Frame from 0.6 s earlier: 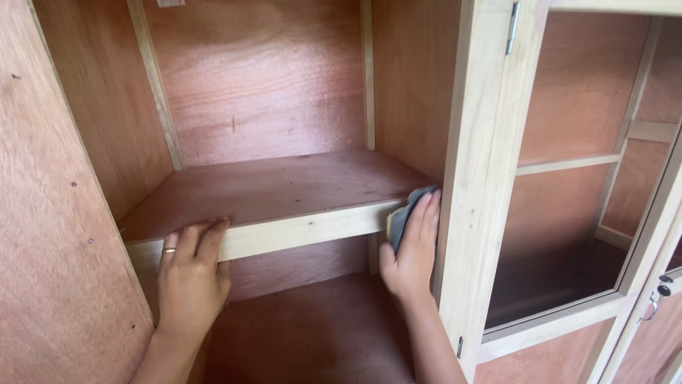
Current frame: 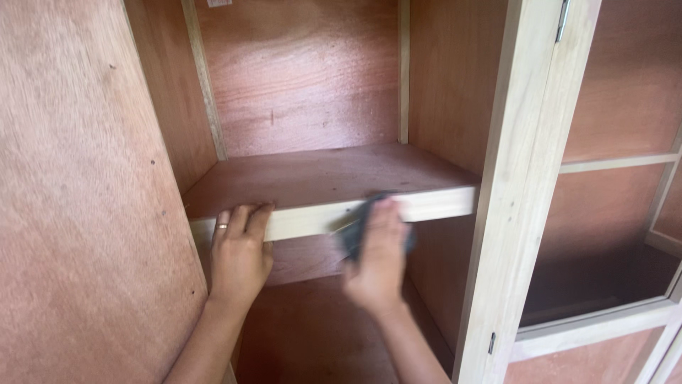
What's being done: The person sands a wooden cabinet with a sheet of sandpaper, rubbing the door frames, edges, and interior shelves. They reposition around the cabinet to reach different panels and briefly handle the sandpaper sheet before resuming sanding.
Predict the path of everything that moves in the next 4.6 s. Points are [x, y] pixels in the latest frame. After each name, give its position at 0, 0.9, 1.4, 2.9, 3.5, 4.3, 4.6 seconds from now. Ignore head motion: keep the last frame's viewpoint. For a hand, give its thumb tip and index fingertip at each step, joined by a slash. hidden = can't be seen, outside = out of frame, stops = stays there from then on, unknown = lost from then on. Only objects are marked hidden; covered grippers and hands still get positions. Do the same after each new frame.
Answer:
dark gray sandpaper sheet: [373, 229] [321, 243] [314, 245] [262, 235] [273, 247] [247, 247] [259, 251]
left hand: [258, 239]/[269, 204] [263, 241]/[271, 205] [262, 239]/[271, 205] [182, 227]/[135, 179] [195, 233]/[155, 168] [188, 234]/[143, 175] [184, 238]/[136, 177]
right hand: [363, 244]/[398, 194] [331, 268]/[347, 209] [318, 280]/[324, 216] [251, 285]/[212, 234] [262, 279]/[218, 246] [243, 280]/[212, 250] [248, 286]/[212, 257]

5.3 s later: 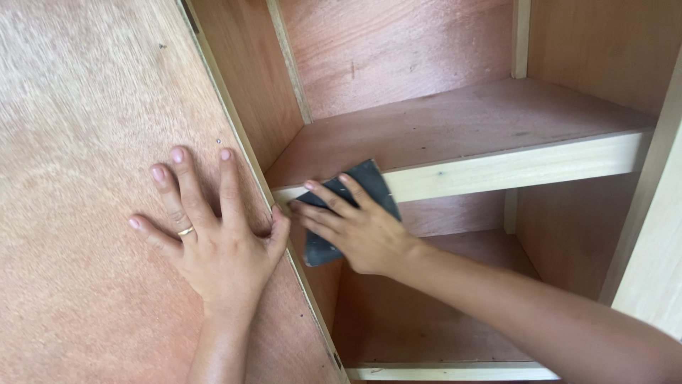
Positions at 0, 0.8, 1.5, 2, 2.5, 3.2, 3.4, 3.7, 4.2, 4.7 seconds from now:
dark gray sandpaper sheet: [347, 211] [327, 199] [336, 208] [333, 207] [366, 193] [433, 188] [562, 175] [336, 201] [470, 188] [353, 197]
left hand: [273, 205]/[223, 152] [273, 208]/[222, 157] [272, 207]/[226, 157] [285, 233]/[251, 181] [289, 231]/[256, 178] [289, 233]/[254, 182] [291, 234]/[255, 183] [295, 234]/[260, 183] [295, 235]/[265, 186] [293, 237]/[270, 184]
right hand: [333, 242]/[299, 215] [326, 226]/[291, 200] [334, 240]/[295, 212] [338, 235]/[294, 210] [368, 220]/[319, 185] [417, 209]/[394, 174] [517, 190]/[533, 124] [300, 217]/[291, 162] [415, 208]/[434, 162] [338, 226]/[305, 183]

